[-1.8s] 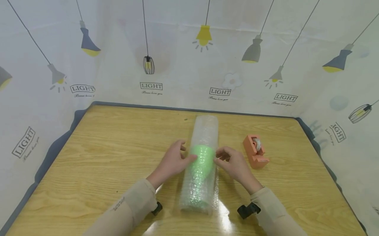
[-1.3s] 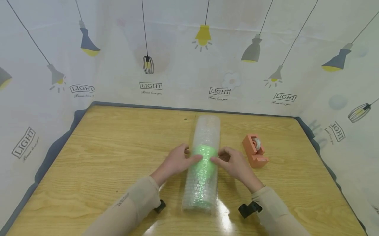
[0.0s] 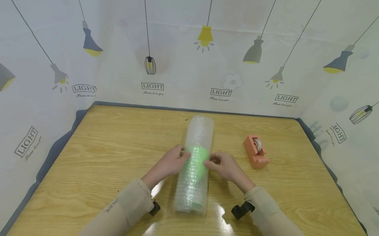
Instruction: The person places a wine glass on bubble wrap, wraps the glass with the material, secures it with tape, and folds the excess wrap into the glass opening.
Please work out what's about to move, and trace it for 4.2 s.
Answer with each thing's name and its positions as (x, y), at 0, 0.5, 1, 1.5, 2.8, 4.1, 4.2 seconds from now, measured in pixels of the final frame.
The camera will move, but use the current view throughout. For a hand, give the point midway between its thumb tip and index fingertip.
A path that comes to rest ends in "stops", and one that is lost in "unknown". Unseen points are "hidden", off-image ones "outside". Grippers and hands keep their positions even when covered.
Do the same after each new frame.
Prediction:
green wine glass in bubble wrap: (195, 165) (199, 165) (202, 165) (205, 165) (199, 164) (207, 164) (205, 164)
left hand: (188, 149) (190, 150) (195, 151) (199, 152) (191, 148) (199, 152) (199, 152)
right hand: (206, 159) (212, 157) (215, 156) (213, 157) (211, 155) stops

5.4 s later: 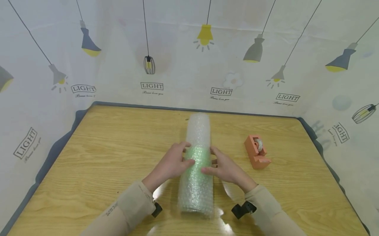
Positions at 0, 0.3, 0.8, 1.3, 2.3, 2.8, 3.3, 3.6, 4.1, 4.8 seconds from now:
left hand: (193, 151) (197, 153) (199, 156) (202, 153) (204, 157) (205, 157) stops
right hand: (205, 155) (209, 155) (214, 156) (210, 157) (222, 153) (250, 144) (261, 155) (257, 156) (258, 158) (258, 150)

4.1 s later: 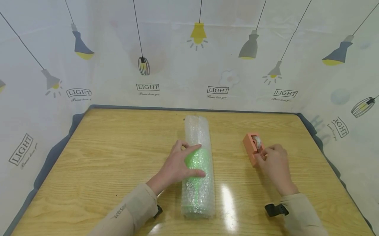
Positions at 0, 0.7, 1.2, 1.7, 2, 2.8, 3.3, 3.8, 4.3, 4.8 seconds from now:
right hand: (256, 156) (256, 148) (258, 148) (261, 152) (266, 159) (262, 166) (262, 164) (262, 162) (264, 164) (266, 167)

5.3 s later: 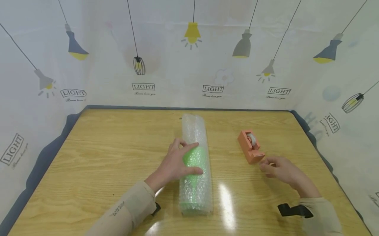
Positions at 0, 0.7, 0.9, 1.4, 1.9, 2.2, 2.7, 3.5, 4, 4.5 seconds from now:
right hand: (258, 166) (240, 158) (235, 157) (217, 156) (203, 158) (201, 158) (201, 158) (201, 158) (205, 158) (206, 159)

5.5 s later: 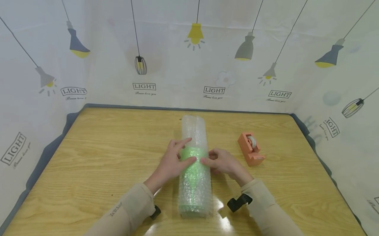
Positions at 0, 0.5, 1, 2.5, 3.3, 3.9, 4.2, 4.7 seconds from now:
green wine glass in bubble wrap: (195, 165) (194, 165) (194, 160) (196, 130) (195, 131) (196, 133) stops
left hand: (194, 146) (187, 150) (189, 148) (192, 130) (194, 127) (190, 129) (189, 130) (190, 122)
right hand: (204, 155) (203, 155) (202, 151) (204, 133) (205, 129) (203, 126) (201, 127) (199, 126)

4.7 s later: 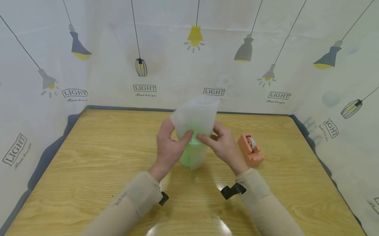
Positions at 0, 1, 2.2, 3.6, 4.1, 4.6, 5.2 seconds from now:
green wine glass in bubble wrap: (195, 135) (193, 135) (191, 140) (192, 142) stops
left hand: (190, 123) (185, 129) (189, 127) (194, 132) (192, 131) (186, 127) (194, 138)
right hand: (199, 127) (199, 129) (201, 135) (199, 129) (197, 131) (197, 132) (196, 136)

